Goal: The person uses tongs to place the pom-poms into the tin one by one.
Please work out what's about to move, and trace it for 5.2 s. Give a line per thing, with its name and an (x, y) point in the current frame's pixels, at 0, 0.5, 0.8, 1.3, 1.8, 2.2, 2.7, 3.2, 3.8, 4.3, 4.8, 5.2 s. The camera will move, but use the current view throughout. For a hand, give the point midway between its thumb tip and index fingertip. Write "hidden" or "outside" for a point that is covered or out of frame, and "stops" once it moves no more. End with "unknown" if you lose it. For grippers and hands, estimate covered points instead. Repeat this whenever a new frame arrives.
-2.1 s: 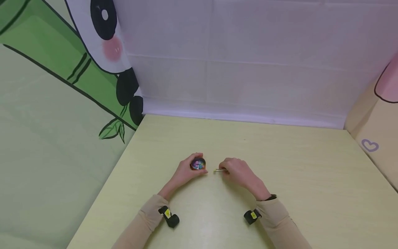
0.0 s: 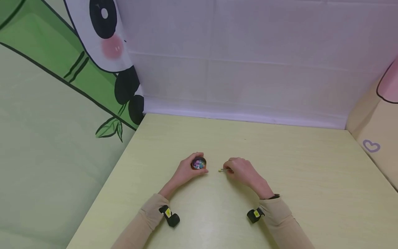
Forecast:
small metal tongs: (225, 169) (219, 171) (218, 169) (216, 165) (211, 164) (208, 162) (207, 163) (209, 163) (207, 163) (205, 166) (210, 164) (217, 164)
tiny yellow pom-pom: (220, 171) (213, 173) (211, 170) (208, 166) (204, 165) (201, 163) (199, 164) (202, 163) (199, 165) hidden hidden hidden
right hand: (221, 170) (215, 171) (214, 169) (211, 165) (207, 164) (204, 162) (202, 163) (203, 162) (201, 163) (200, 165) (204, 164) (212, 165)

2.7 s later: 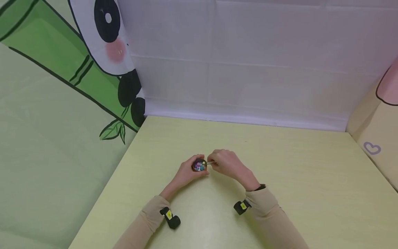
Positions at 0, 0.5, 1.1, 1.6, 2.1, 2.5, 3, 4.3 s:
small metal tongs: (211, 163) (212, 162) (211, 163) (209, 165) (213, 163) (221, 163) (244, 165) (250, 170)
right hand: (206, 162) (207, 161) (205, 162) (204, 164) (208, 164) (216, 164) (240, 167) (245, 173)

